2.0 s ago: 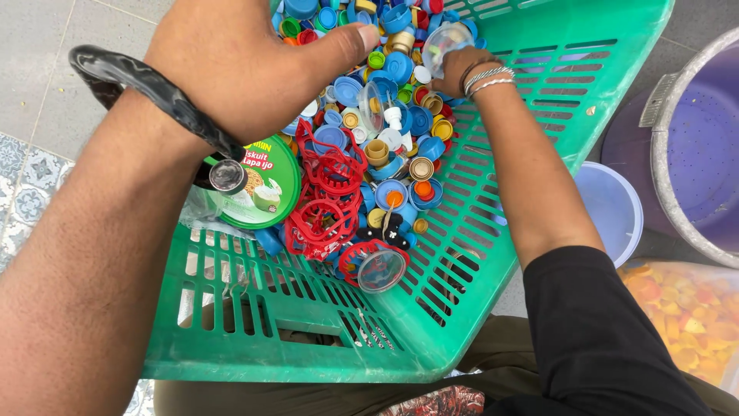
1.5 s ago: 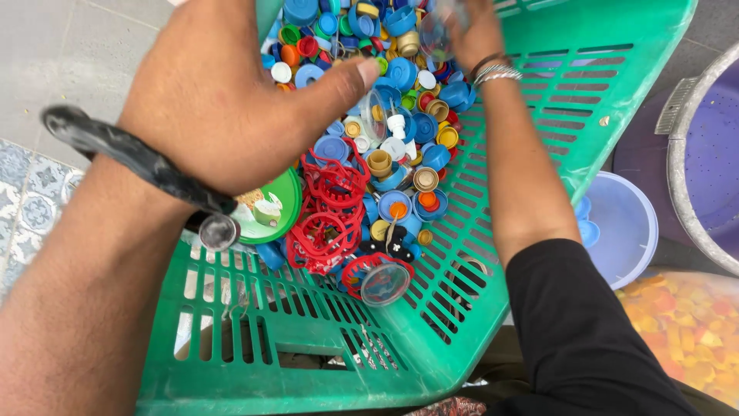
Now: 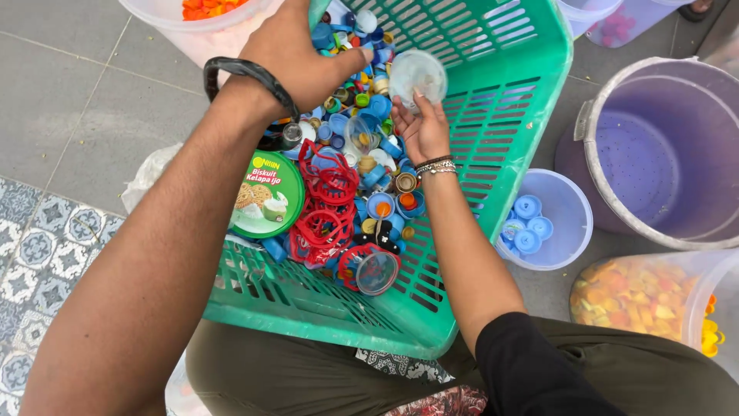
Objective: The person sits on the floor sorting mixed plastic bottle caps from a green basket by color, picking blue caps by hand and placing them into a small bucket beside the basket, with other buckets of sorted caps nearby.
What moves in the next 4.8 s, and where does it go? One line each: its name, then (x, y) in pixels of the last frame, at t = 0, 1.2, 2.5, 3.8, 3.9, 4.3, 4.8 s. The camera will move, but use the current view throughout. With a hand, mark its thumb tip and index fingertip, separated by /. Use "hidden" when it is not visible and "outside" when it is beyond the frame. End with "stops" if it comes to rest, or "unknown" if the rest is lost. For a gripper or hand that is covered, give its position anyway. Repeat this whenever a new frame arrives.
green plastic basket: (375, 162) (397, 155) hidden hidden (387, 168) (414, 107) (413, 97)
clear plastic cup with hinged lid: (417, 79) (493, 91) (362, 204) (372, 262) stops
left hand: (357, 57)/outside (362, 76)/outside unknown
right hand: (410, 98)/(412, 90) (498, 108)/(478, 89) (394, 187)/(369, 176) (356, 116)/(353, 93) (345, 114)/(338, 87) (383, 55)/(380, 48) (400, 66)/(406, 50)

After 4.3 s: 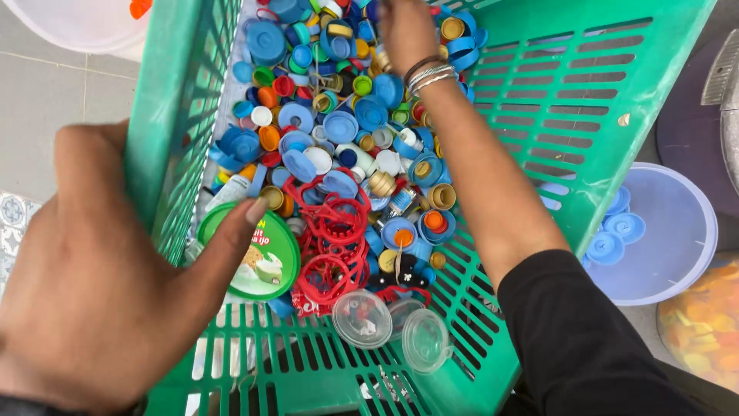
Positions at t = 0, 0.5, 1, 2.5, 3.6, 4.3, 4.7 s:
green plastic basket: (381, 191) (385, 158) (393, 161) (380, 157) (387, 158) (369, 164) (385, 158)
handful of light blue bottle caps: hidden (411, 18) outside (378, 4) hidden (395, 7) (394, 15)
left hand: (251, 215)/(138, 146) (253, 230)/(127, 160) (248, 244)/(115, 174) (251, 243)/(111, 164) (259, 249)/(119, 161) (236, 256)/(91, 177) (251, 252)/(114, 167)
right hand: (379, 24)/(373, 15) (408, 26)/(415, 3) (418, 5)/outside (367, 8)/outside (380, 0)/outside outside (385, 20)/(390, 8)

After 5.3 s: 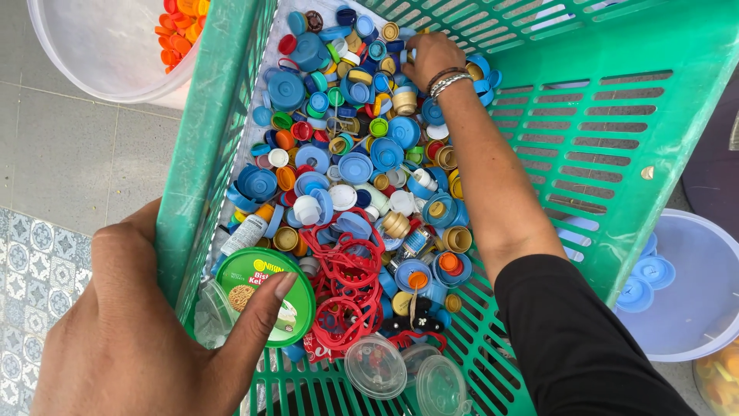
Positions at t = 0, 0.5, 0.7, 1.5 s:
handful of light blue bottle caps: (411, 54) (411, 47) (379, 26) (354, 44)
right hand: (406, 64)/(416, 46) (403, 23)/(396, 26) (366, 27)/(369, 27) (330, 44)/(339, 33)

